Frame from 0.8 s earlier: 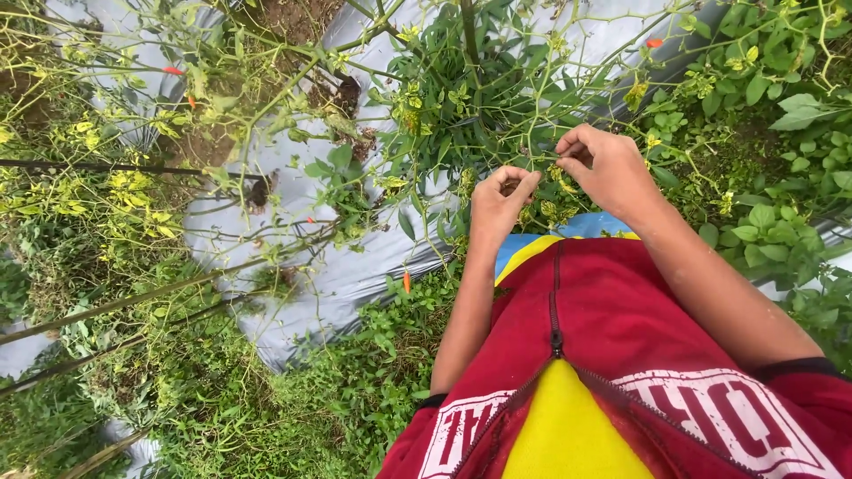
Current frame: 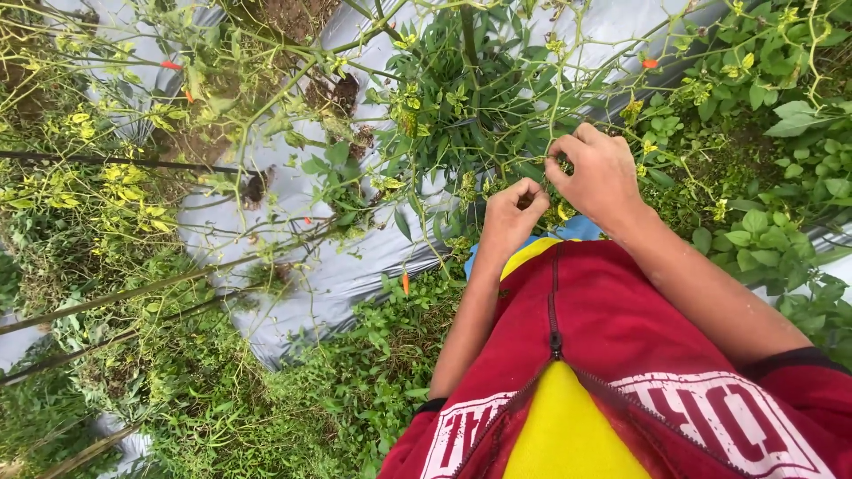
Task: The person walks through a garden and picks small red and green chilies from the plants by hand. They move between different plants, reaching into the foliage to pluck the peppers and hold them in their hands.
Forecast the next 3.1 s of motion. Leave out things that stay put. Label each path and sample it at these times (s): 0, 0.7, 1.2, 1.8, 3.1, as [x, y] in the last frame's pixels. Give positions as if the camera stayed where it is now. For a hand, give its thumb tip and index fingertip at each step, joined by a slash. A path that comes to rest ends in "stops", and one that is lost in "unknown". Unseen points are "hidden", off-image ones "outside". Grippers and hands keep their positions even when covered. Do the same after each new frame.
small chili pepper: hidden [565, 199] [556, 195] [547, 194] hidden
left hand: [545, 198]/[542, 207] [561, 205]/[562, 214] [550, 201]/[547, 212] [539, 195]/[537, 208] [444, 233]/[438, 248]
right hand: [550, 159]/[557, 156] [570, 166]/[576, 171] [567, 161]/[573, 168] [559, 152]/[563, 158] [519, 152]/[509, 142]

